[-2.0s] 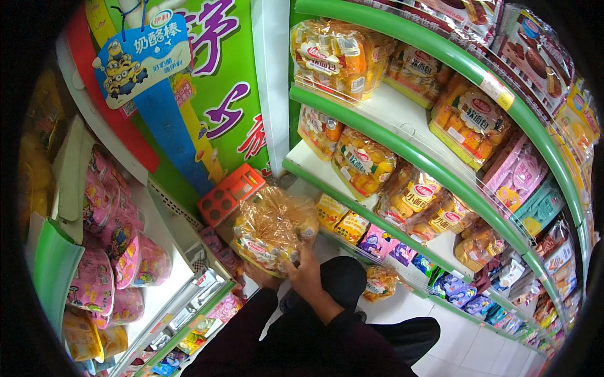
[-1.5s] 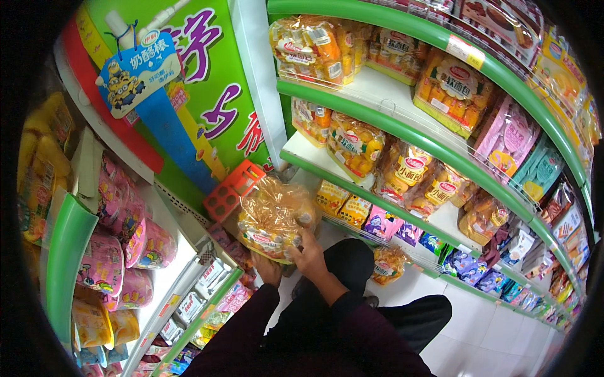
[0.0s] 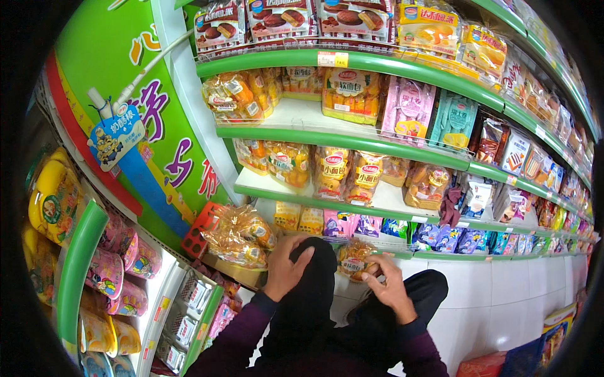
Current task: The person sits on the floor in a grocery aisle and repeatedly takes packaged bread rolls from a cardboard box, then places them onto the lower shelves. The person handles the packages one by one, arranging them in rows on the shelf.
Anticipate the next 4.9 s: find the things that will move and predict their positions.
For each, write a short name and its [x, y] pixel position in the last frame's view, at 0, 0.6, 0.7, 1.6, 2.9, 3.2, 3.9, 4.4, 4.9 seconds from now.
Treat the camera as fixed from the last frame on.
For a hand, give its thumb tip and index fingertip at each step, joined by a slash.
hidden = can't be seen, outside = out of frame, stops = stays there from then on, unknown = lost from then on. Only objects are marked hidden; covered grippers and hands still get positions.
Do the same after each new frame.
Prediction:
bag of orange soft bread rolls: [351, 94] [351, 94] [351, 94] [343, 97] [338, 268] [344, 283] [353, 283] [339, 286] [348, 263]
left hand: [308, 250]/[303, 236] [335, 108]/[307, 94] [334, 95]/[304, 83] [335, 84]/[325, 79] [327, 254]/[318, 243] [331, 263]/[327, 258] [338, 292]/[336, 276] [334, 300]/[334, 286] [328, 317]/[332, 309]
right hand: [364, 275]/[367, 260] [361, 271]/[358, 251] [364, 269]/[362, 248] [362, 260]/[361, 241] [396, 265]/[375, 259] [374, 281]/[374, 261] [367, 298]/[371, 274] [351, 297]/[354, 280] [352, 280]/[362, 265]

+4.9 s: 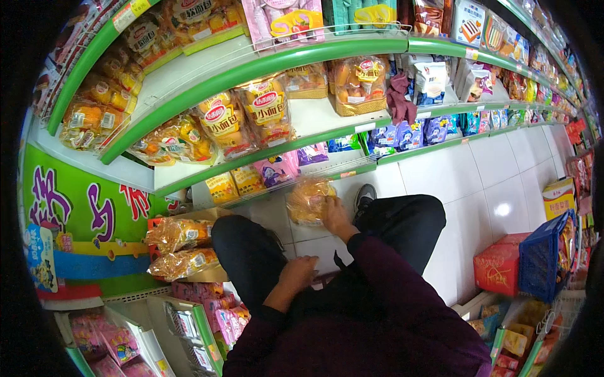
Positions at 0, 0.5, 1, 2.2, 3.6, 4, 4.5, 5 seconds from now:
bag of yellow soft bread rolls: [206, 17] [206, 17] [206, 17] [201, 24] [308, 236] [338, 247] [319, 232] [308, 237]
left hand: [315, 273]/[315, 262] [304, 244]/[294, 222] [205, 71]/[176, 55] [177, 44]/[157, 27] [299, 239]/[300, 227] [325, 253]/[328, 247] [313, 230]/[310, 221] [309, 209]/[307, 196]
right hand: [323, 218]/[326, 197] [314, 212]/[322, 191] [355, 184]/[355, 167] [323, 196]/[313, 181] [361, 194]/[360, 176] [369, 196]/[370, 180] [361, 195]/[358, 177] [361, 200]/[359, 184]

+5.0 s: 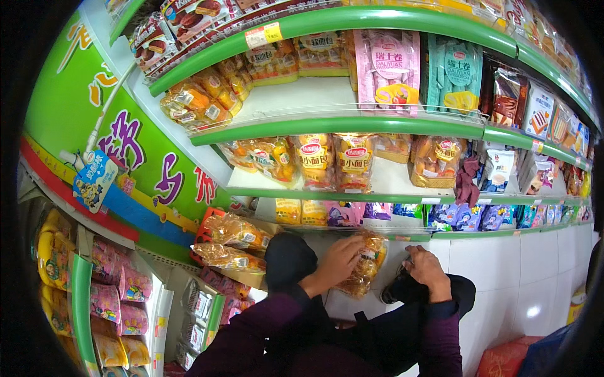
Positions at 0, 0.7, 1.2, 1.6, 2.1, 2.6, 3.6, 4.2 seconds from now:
bag of yellow soft bread rolls: [323, 54] [323, 54] [323, 54] [324, 51] [325, 55] [295, 79] [360, 289] [359, 305]
left hand: [360, 257]/[362, 245] [304, 75]/[281, 63] [297, 34]/[288, 30] [313, 32]/[305, 28] [309, 45]/[301, 45] [258, 48]/[262, 53] [344, 288]/[342, 266] [348, 314]/[349, 297]
right hand: [406, 264]/[409, 250] [397, 270]/[399, 255] [354, 263]/[347, 252] [362, 256]/[359, 241] [355, 248]/[356, 236] [356, 251]/[358, 242] [382, 299]/[384, 273] [368, 307]/[371, 296]

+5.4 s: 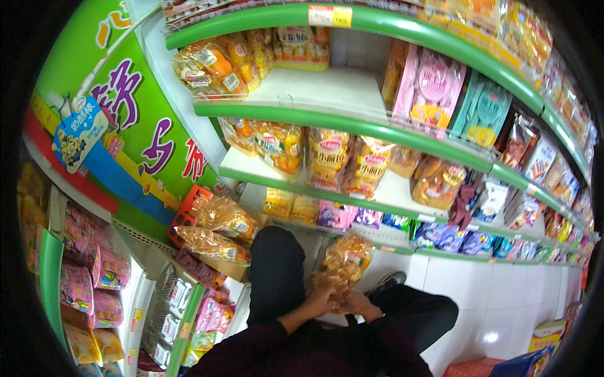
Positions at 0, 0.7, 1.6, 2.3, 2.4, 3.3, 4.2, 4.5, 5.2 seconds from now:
bag of yellow soft bread rolls: [301, 47] [301, 47] [301, 47] [303, 46] [299, 46] [331, 91] [353, 271] [361, 292] [389, 274]
left hand: [337, 302]/[336, 292] [343, 302]/[345, 292] [358, 219]/[362, 213] [360, 227]/[360, 222] [359, 227]/[359, 221] [345, 204]/[345, 199] [348, 272]/[345, 243] [354, 301]/[358, 274] [302, 253]/[303, 249]
right hand: [335, 308]/[334, 297] [353, 295]/[358, 281] [341, 67]/[358, 65] [319, 53]/[331, 49] [314, 54]/[325, 51] [398, 101]/[383, 96] [369, 289]/[392, 256] [373, 304]/[377, 280] [398, 271]/[399, 267]

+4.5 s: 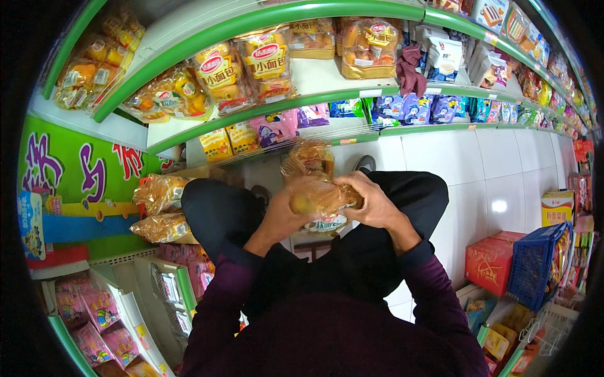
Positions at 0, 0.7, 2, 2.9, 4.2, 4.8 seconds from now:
bag of yellow soft bread rolls: [323, 203] [360, 168] [357, 159] stops
purple cleaning cloth: [411, 70] [411, 70] [410, 69] [325, 200] [297, 201] [189, 139]
left hand: [321, 215]/[314, 182] [239, 188]/[237, 183] [229, 191]/[225, 189] [297, 199]/[302, 179] [305, 218]/[287, 186] [198, 150]/[184, 135]
right hand: [346, 210]/[337, 181] [370, 161]/[368, 156] [413, 81]/[416, 85] [343, 198]/[337, 185] [309, 209]/[302, 203] [317, 181]/[313, 174]

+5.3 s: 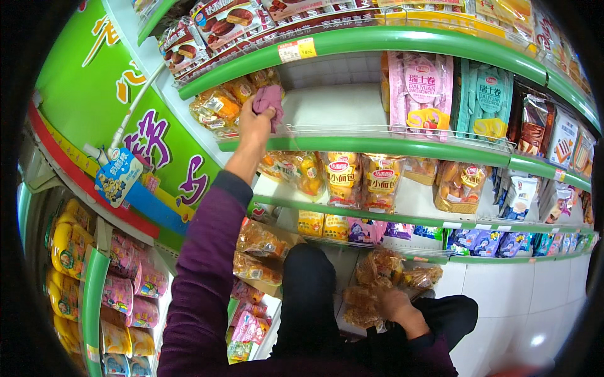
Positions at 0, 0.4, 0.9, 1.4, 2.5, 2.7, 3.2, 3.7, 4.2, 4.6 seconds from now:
purple cleaning cloth: [269, 104] [294, 112] [296, 95] [354, 90] [362, 124] [357, 124] [367, 116] [289, 119] [275, 123] [287, 118]
left hand: [271, 106]/[259, 95] [294, 114]/[289, 107] [288, 98]/[295, 90] [358, 92]/[363, 85] [346, 128]/[359, 127] [343, 126]/[356, 126] [363, 120]/[370, 111] [287, 118]/[284, 115] [272, 115]/[268, 113] [281, 111]/[283, 110]
right hand: [375, 306]/[378, 295] [359, 306]/[354, 291] [358, 301]/[355, 288] [369, 306]/[367, 297] [369, 303]/[364, 294] [373, 296]/[368, 286] [358, 299]/[359, 293] [361, 288]/[360, 284] [369, 290]/[364, 284] [364, 292]/[360, 282]

